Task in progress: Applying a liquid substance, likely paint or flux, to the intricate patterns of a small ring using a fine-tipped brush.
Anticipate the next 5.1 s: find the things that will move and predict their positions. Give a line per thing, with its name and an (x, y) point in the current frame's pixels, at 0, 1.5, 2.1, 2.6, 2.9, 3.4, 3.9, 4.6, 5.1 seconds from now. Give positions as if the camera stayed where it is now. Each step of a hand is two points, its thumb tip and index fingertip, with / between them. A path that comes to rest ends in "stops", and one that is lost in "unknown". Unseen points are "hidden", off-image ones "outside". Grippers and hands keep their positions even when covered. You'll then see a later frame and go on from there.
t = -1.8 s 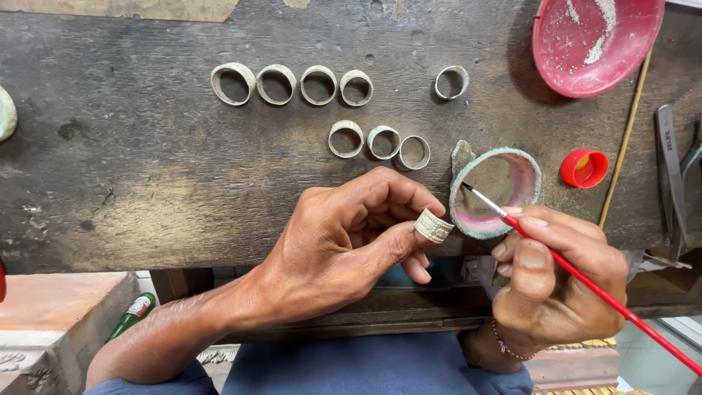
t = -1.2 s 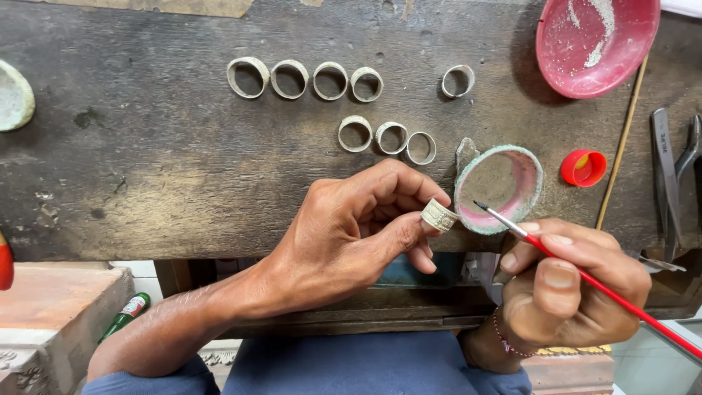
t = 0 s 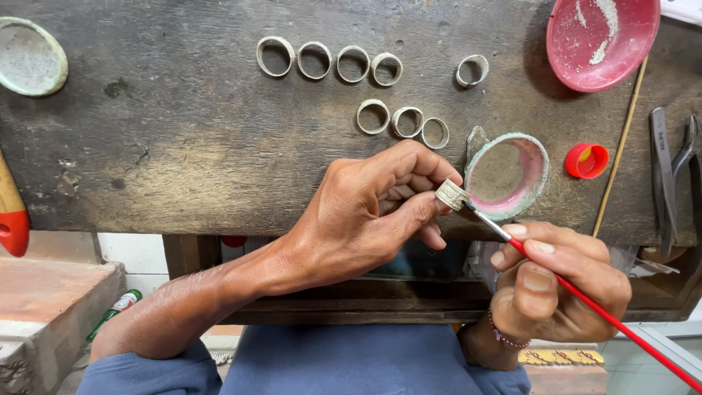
red fine-tipped paintbrush: (582, 298) (580, 300) (580, 294) (579, 297) (578, 297) (579, 295) (587, 304) (588, 305) (597, 268)
left hand: (437, 201)/(454, 191) (438, 201)/(453, 191) (436, 201)/(453, 191) (441, 199)/(454, 191) (438, 201)/(452, 191) (437, 201)/(452, 191) (451, 207)/(456, 197) (449, 207)/(456, 199) (452, 201)/(456, 192)
right hand: (539, 261)/(544, 255) (539, 262)/(539, 256) (549, 267)/(556, 260) (538, 265)/(544, 256) (540, 266)/(545, 259) (551, 270)/(557, 264) (548, 274)/(552, 260) (544, 276)/(546, 259) (546, 228)/(549, 219)

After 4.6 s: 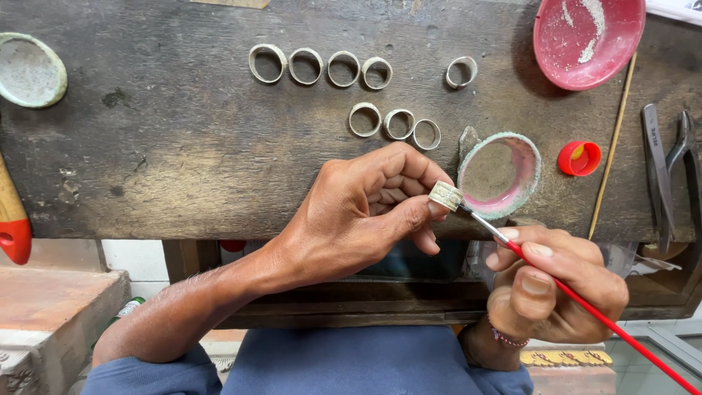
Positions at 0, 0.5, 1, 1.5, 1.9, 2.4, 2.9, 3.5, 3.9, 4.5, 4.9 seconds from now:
red fine-tipped paintbrush: (579, 300) (589, 263) (583, 259) (583, 256) (583, 282) (573, 301) (570, 297) (568, 296) (571, 296) (567, 296) (587, 270)
right hand: (534, 272)/(538, 255) (537, 224)/(540, 215) (531, 220)/(532, 211) (541, 227)/(543, 215) (553, 259)/(558, 251) (534, 267)/(538, 262) (533, 264)/(538, 260) (533, 264)/(540, 261) (541, 268)/(545, 263) (535, 265)/(539, 262) (562, 246)/(562, 238)

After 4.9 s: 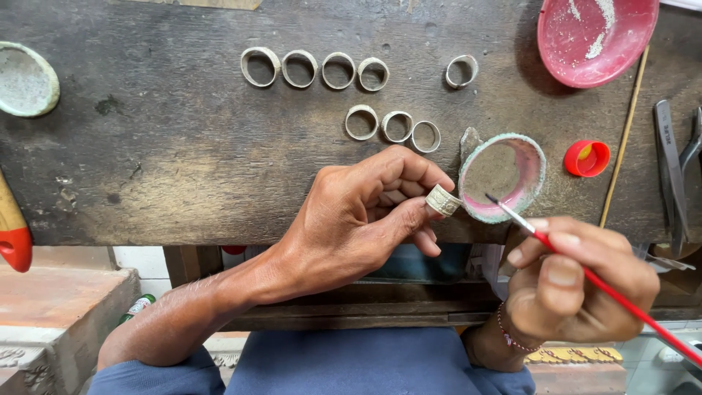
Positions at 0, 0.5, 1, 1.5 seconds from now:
red fine-tipped paintbrush: (593, 278) (584, 252) (583, 252) (582, 299)
right hand: (567, 253)/(567, 244) (543, 224)/(543, 216) (551, 226)/(549, 219) (554, 279)/(555, 266)

